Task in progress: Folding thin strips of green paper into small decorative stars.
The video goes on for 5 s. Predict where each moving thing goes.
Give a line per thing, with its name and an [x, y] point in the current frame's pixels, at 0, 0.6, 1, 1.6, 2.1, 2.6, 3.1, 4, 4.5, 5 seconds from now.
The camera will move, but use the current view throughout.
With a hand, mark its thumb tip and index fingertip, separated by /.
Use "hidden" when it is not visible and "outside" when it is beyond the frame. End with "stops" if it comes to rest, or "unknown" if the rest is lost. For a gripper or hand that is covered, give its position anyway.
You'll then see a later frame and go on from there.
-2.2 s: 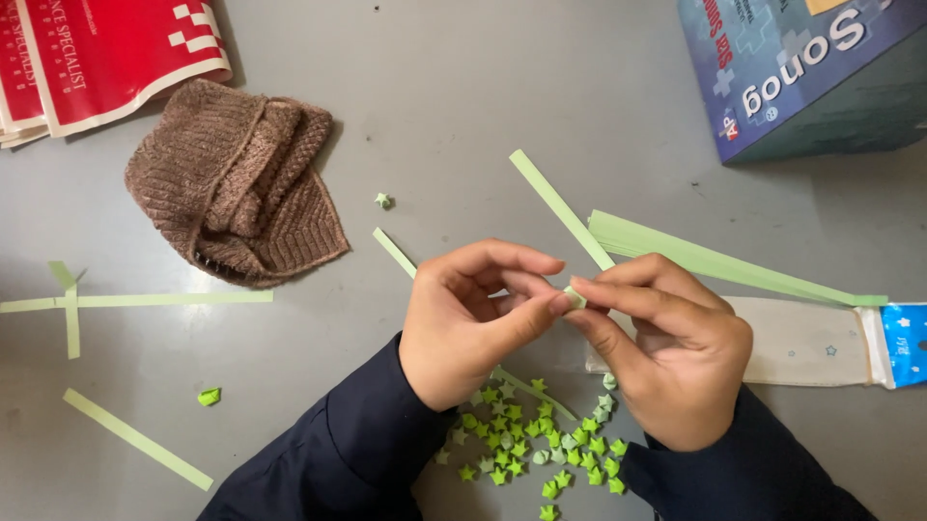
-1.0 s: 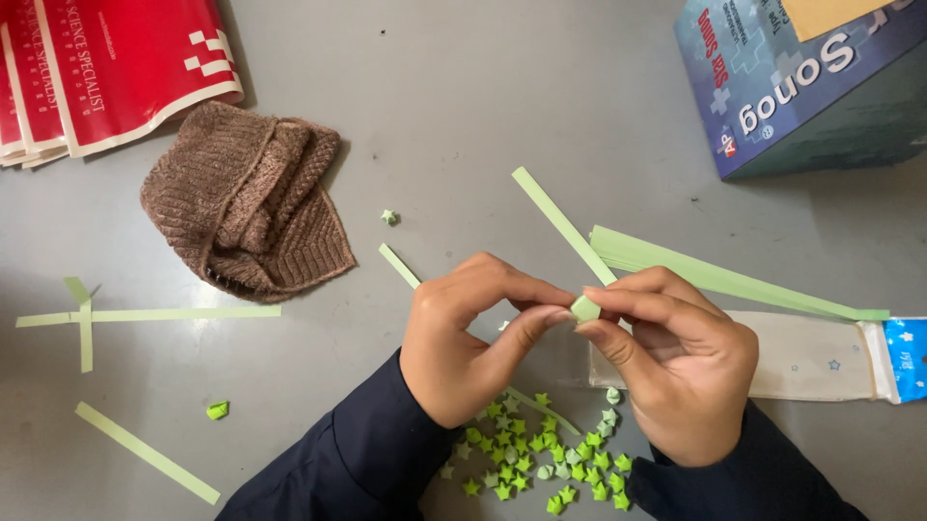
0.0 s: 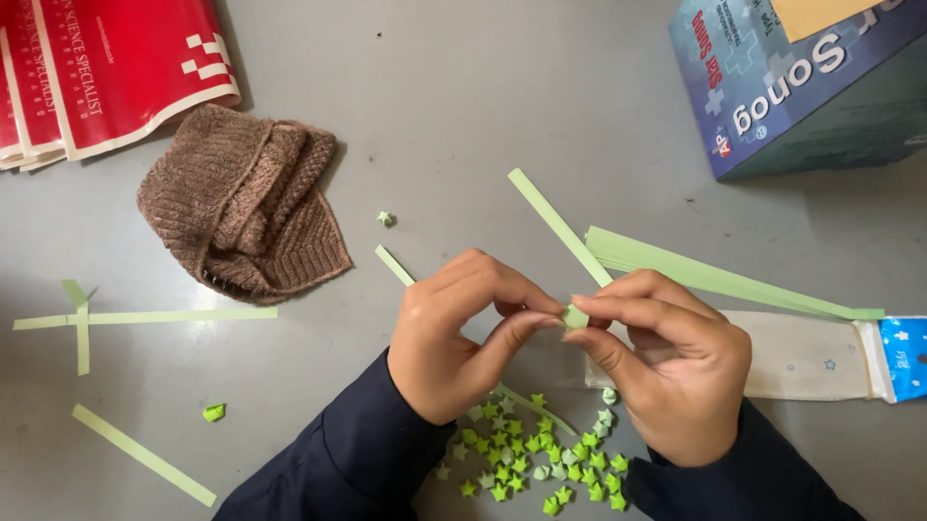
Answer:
pale green paper star: [575, 317] [577, 315] [576, 319] [585, 319] [576, 331] [592, 336] [587, 344] [598, 348] stops
left hand: [551, 309]/[554, 313] [547, 306]/[554, 315] [546, 307]/[552, 318] [560, 310]/[560, 316] [549, 318]/[551, 326] [561, 329]/[566, 333] [559, 334]/[562, 341] [575, 347]/[576, 343] [573, 348]/[575, 348] [573, 348]/[573, 352]
right hand: [564, 336]/[579, 300] [565, 335]/[580, 297] [565, 341]/[576, 304] [570, 337]/[586, 305] [560, 350]/[576, 318] [576, 362]/[589, 328] [569, 369]/[583, 337] [581, 377]/[601, 341] [581, 384]/[605, 348] [577, 386]/[601, 351]

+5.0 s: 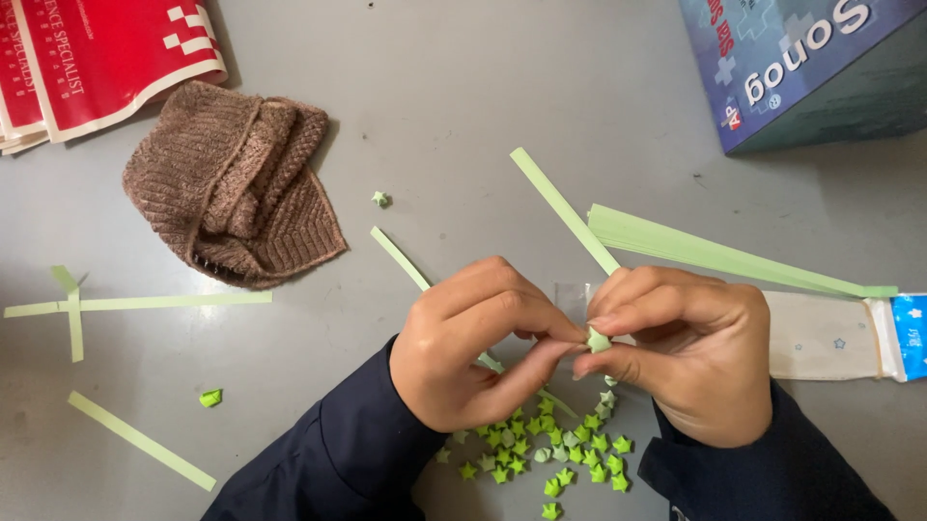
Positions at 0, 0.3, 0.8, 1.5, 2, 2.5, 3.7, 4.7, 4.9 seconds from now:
pale green paper star: [598, 340] [590, 340] [597, 338] [595, 338] [607, 274] [514, 341] stops
pale green paper strip: [410, 269] [410, 269] [410, 269] [410, 269] [410, 269] [449, 316] [577, 313] [595, 216] [569, 241]
left hand: [574, 333]/[573, 337] [567, 332]/[565, 338] [570, 336]/[578, 334] [568, 330]/[566, 337] [413, 323]/[428, 319] [161, 205]/[226, 220] [290, 189]/[343, 222] [573, 273]/[580, 212] [567, 265]/[554, 257]
right hand: [577, 372]/[603, 336] [566, 373]/[592, 335] [589, 364]/[607, 330] [578, 366]/[603, 339] [602, 295]/[611, 268] [517, 377]/[524, 356] [597, 322]/[582, 282] [624, 286]/[617, 281] [595, 287]/[590, 286]

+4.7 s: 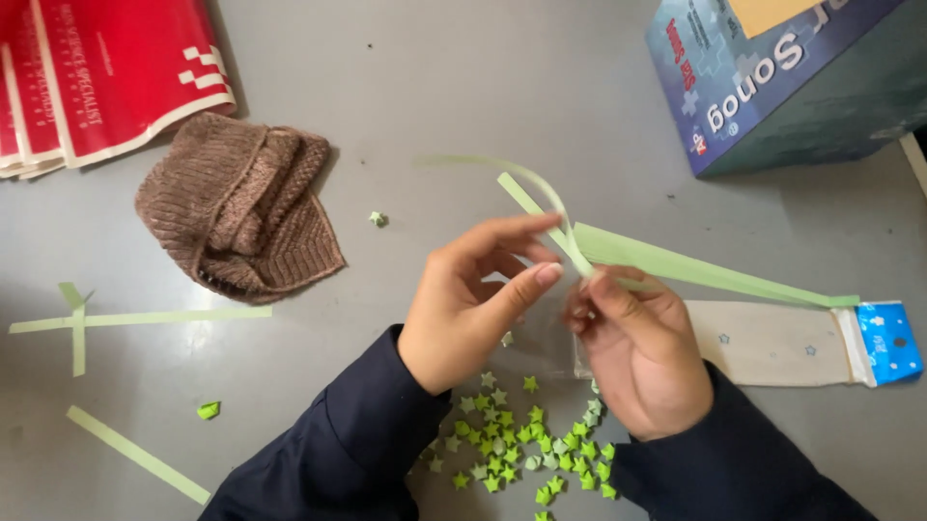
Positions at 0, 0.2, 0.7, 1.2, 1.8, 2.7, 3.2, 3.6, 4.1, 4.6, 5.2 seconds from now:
pale green paper strip: [558, 207] [539, 232] [500, 236] [497, 240] [538, 268] [588, 281] [610, 273] [633, 271] [653, 271] [632, 262] [611, 256]
left hand: [551, 272]/[557, 220] [547, 268]/[536, 262] [540, 266]/[547, 274] [533, 264]/[546, 294] [519, 268]/[509, 303] [536, 269]/[529, 279] [541, 286]/[540, 286] [543, 291]/[539, 299] [534, 276]/[529, 321] [546, 307]/[534, 315] [546, 336]/[536, 340]
right hand: [600, 288]/[593, 284] [575, 291]/[570, 291] [581, 288]/[566, 272] [600, 266]/[590, 253] [558, 309]/[551, 289] [556, 301]/[552, 294] [559, 302]/[564, 299] [560, 299]/[558, 295] [563, 300]/[567, 289] [562, 303]/[558, 306] [566, 304]/[567, 302]

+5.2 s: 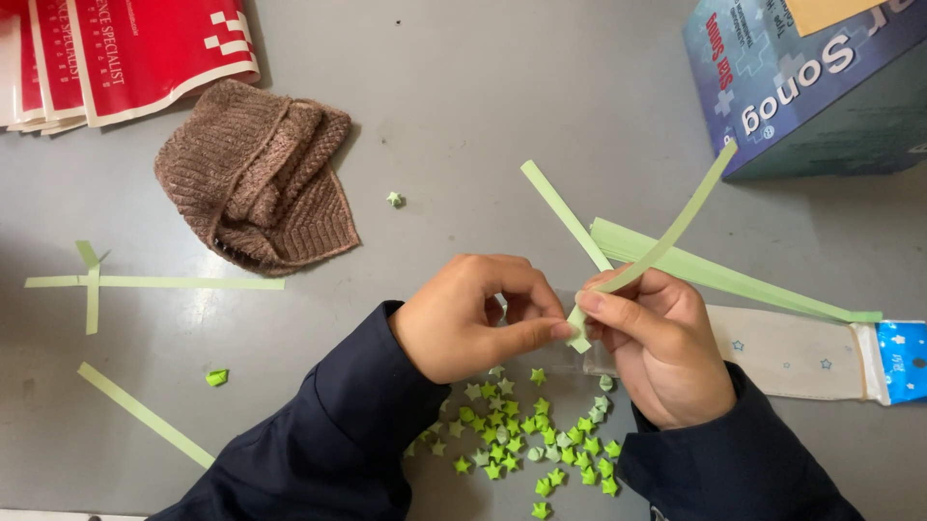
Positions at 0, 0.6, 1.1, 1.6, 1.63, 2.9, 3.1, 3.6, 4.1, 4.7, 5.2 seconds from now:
pale green paper strip: [655, 253] [667, 250] [605, 213] [527, 241] [540, 252] [551, 244] [554, 246] [560, 259] [571, 258] [565, 255] [579, 263]
left hand: [571, 332]/[559, 335] [578, 342]/[561, 346] [576, 340]/[559, 346] [557, 286]/[540, 298] [556, 283]/[542, 293] [557, 281]/[555, 287] [553, 279]/[552, 289] [560, 297]/[554, 298] [570, 299]/[571, 290] [568, 293]/[574, 292] [575, 304]/[581, 288]
right hand: [590, 301]/[591, 299] [592, 296]/[597, 294] [578, 306]/[591, 285] [565, 301]/[563, 288] [563, 301]/[562, 289] [560, 303]/[562, 293] [574, 298]/[567, 286] [576, 322]/[579, 284] [573, 313]/[579, 291] [587, 305]/[580, 302] [587, 301]/[582, 306]

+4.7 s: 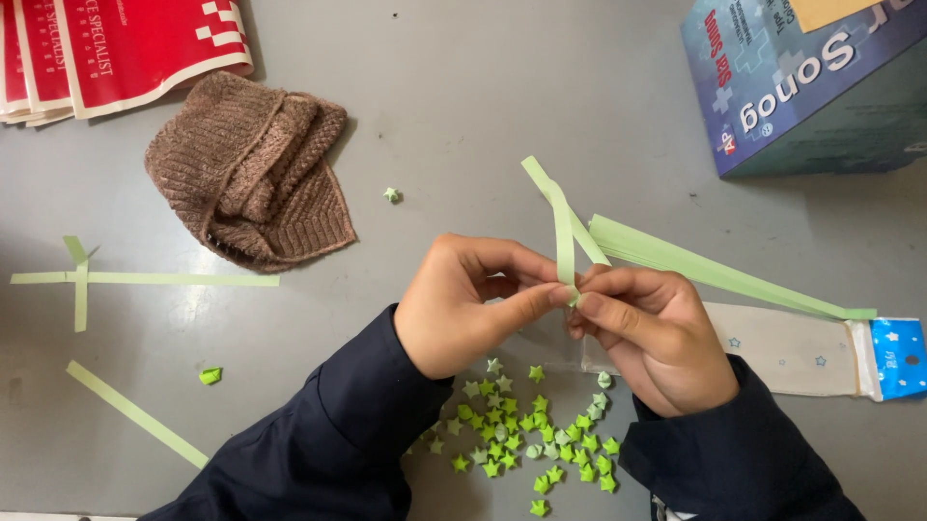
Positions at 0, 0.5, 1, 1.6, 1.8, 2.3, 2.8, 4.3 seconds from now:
pale green paper strip: [565, 253] [579, 262] [578, 248] [583, 356] [598, 350] [610, 351] [569, 289] [566, 290]
left hand: [569, 292]/[574, 291] [575, 304]/[581, 287] [572, 294]/[568, 287] [565, 292]/[574, 285] [569, 291]/[578, 282] [571, 284]/[573, 291] [555, 268]/[558, 281] [559, 279]/[565, 285]
right hand: [586, 304]/[579, 301] [586, 300]/[582, 305] [613, 277]/[591, 292] [570, 302]/[590, 296] [577, 303]/[592, 287] [568, 299]/[576, 294] [577, 300]/[582, 281] [582, 291]/[592, 281]

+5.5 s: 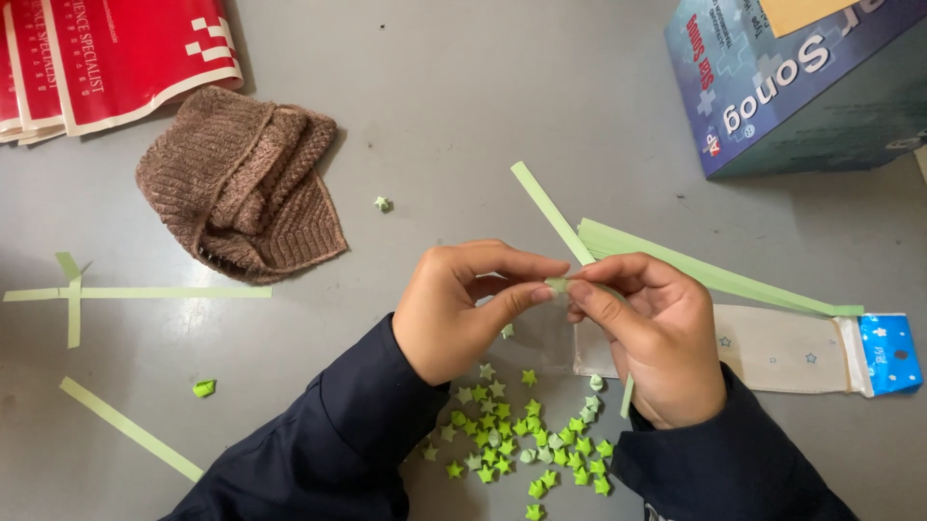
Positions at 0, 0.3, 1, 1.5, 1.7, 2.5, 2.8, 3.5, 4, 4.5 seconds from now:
left hand: [553, 290]/[563, 270] [550, 288]/[556, 279] [557, 296]/[570, 281] [546, 277]/[556, 275] [545, 277]/[555, 275] [550, 286]/[559, 271] [550, 285]/[559, 277] [553, 280]/[565, 279] [548, 272]/[552, 282] [542, 269]/[554, 274]

